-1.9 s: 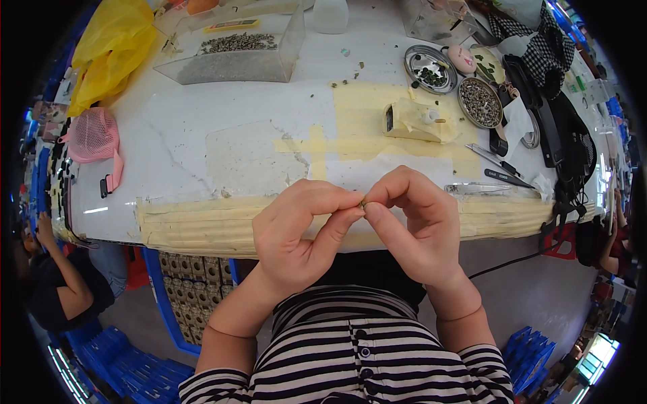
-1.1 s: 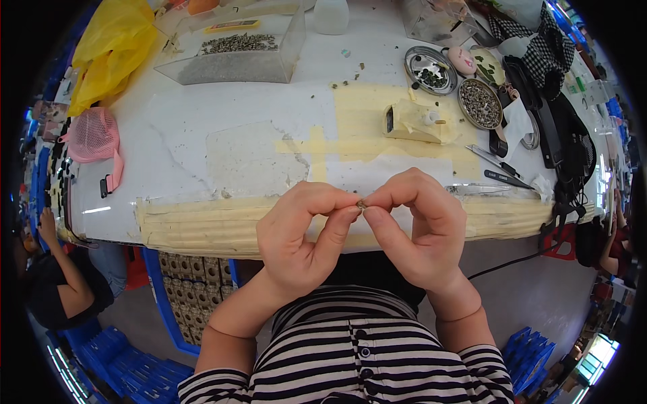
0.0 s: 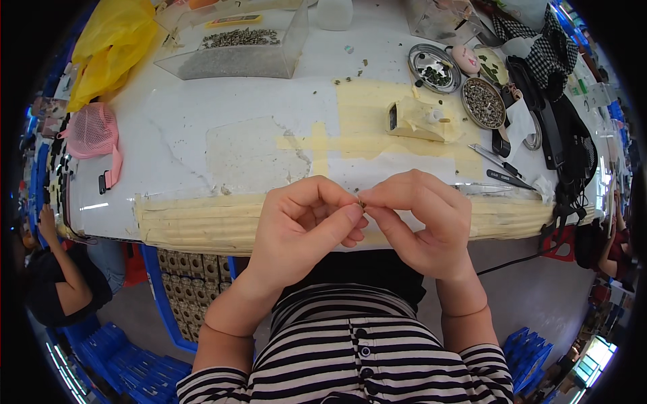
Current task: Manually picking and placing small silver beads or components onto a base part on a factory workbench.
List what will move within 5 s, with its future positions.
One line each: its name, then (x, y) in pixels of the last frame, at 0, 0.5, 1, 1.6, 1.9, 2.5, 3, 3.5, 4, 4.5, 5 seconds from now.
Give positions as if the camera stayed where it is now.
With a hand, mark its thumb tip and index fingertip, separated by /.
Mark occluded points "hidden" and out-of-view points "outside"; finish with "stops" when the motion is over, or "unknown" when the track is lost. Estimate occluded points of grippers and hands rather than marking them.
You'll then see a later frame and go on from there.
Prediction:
small metal base part: (362, 204) (362, 207) (364, 208) (367, 207) (363, 206) (362, 215) (360, 220) (360, 221) (362, 218) (363, 227) (364, 224)
left hand: (352, 212)/(355, 210) (352, 215)/(357, 212) (354, 216)/(359, 212) (355, 216)/(363, 209) (352, 213)/(361, 207) (350, 217)/(354, 212) (349, 223)/(351, 213) (349, 226)/(349, 214) stops
right hand: (372, 204)/(368, 193) (371, 207)/(370, 196) (374, 208)/(372, 198) (377, 210)/(376, 200) (377, 212)/(374, 198) (366, 217)/(365, 202) (364, 219)/(369, 206) (363, 220)/(368, 207) (367, 221)/(373, 209) stops

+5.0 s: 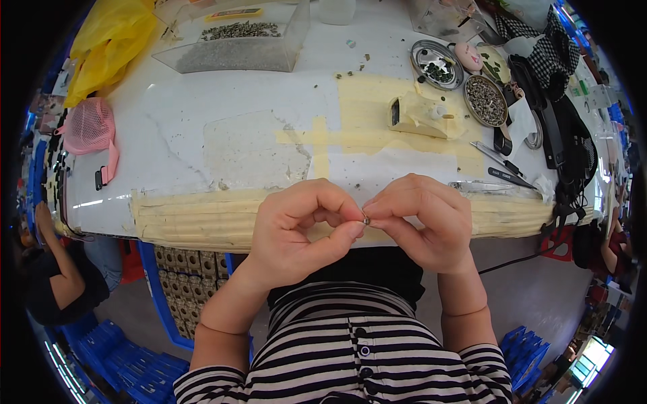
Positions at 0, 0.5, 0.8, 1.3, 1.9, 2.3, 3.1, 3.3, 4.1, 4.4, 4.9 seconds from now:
small metal base part: (366, 220) (367, 219) (365, 218) (359, 215) (370, 207) (366, 213) (361, 211) (364, 211) (362, 206) (365, 205) (358, 205)
left hand: (353, 227)/(354, 216) (350, 220)/(354, 214) (348, 219)/(355, 213) (347, 215)/(349, 211) (354, 210)/(358, 205) (354, 215)/(352, 210) (350, 209)/(349, 207) stops
right hand: (369, 220)/(373, 208) (370, 219)/(375, 210) (368, 220)/(370, 212) (366, 221)/(366, 203) (373, 216)/(378, 208) (374, 209)/(374, 202) (369, 214)/(371, 203) (367, 213)/(377, 204) (367, 207)/(371, 199) (368, 211)/(371, 205) (375, 217)/(378, 203)

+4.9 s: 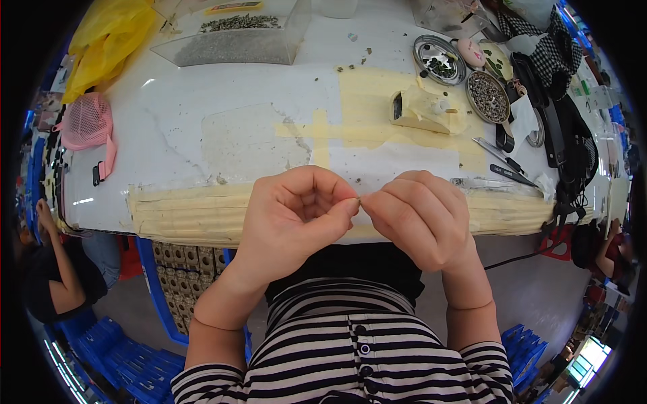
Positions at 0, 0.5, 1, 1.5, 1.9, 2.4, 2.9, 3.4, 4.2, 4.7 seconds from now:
small metal base part: (360, 200) (368, 206) (375, 201) (370, 199) (367, 205) (369, 200) (364, 201) (360, 198) (370, 199) (369, 193)
left hand: (350, 205)/(349, 200) (350, 209)/(351, 204) (337, 191)/(339, 187) (354, 201)/(353, 188) (357, 204)/(352, 189) (358, 205)/(354, 198) (351, 205)/(349, 197) (350, 204)/(344, 186) (356, 210)/(356, 193) (358, 203)/(358, 192)
right hand: (376, 212)/(380, 198) (375, 213)/(378, 200) (379, 208)/(385, 199) (372, 209)/(378, 197) (371, 207)/(376, 199) (378, 200)/(380, 195) (382, 198)/(384, 189) (369, 206)/(376, 194) (378, 194)/(385, 187) (373, 197)/(381, 188)

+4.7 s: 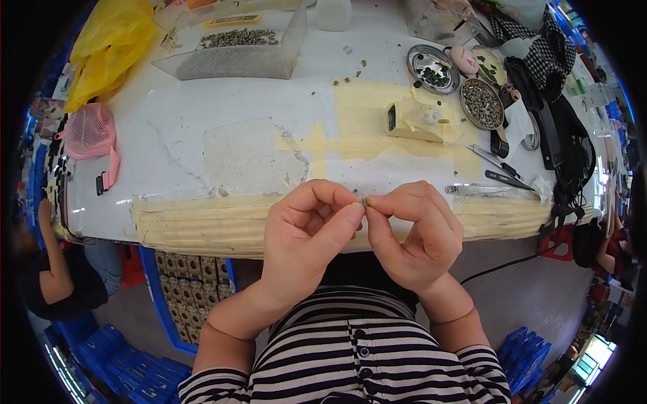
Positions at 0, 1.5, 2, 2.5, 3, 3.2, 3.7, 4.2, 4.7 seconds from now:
small metal base part: (364, 203) (360, 225) (355, 229) (364, 210) (366, 206) (366, 209) (363, 210) (364, 209) (356, 208)
left hand: (354, 213)/(354, 203) (352, 234)/(344, 219) (347, 233)/(341, 218) (353, 215)/(356, 205) (351, 218)/(358, 202) (353, 219)/(360, 206) (350, 218)/(357, 208) (351, 217)/(356, 202) (342, 216)/(346, 204)
right hand: (369, 207)/(376, 198) (370, 232)/(361, 218) (368, 239)/(360, 224) (382, 229)/(377, 204) (378, 214)/(375, 199) (375, 212)/(373, 200) (371, 212)/(369, 201) (373, 209)/(375, 201) (386, 200)/(389, 193)

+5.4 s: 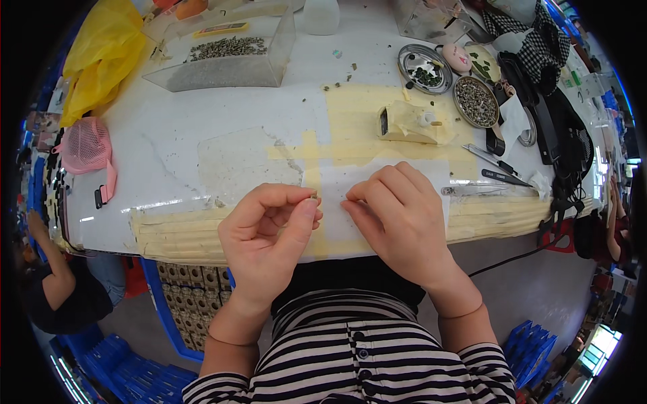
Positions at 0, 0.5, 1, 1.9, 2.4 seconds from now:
small metal base part: (314, 196) (356, 188) (361, 196) (353, 186) (349, 183)
tiny silver component: (347, 198) (364, 196) (366, 198) (360, 192) (364, 189)
left hand: (305, 203)/(307, 193) (343, 199)/(348, 186) (350, 207)/(355, 193) (346, 201)/(345, 188) (338, 193)/(339, 182)
right hand: (355, 206)/(362, 200) (370, 192)/(369, 194) (375, 190)/(368, 195) (366, 194)/(365, 196) (368, 193)/(371, 190)

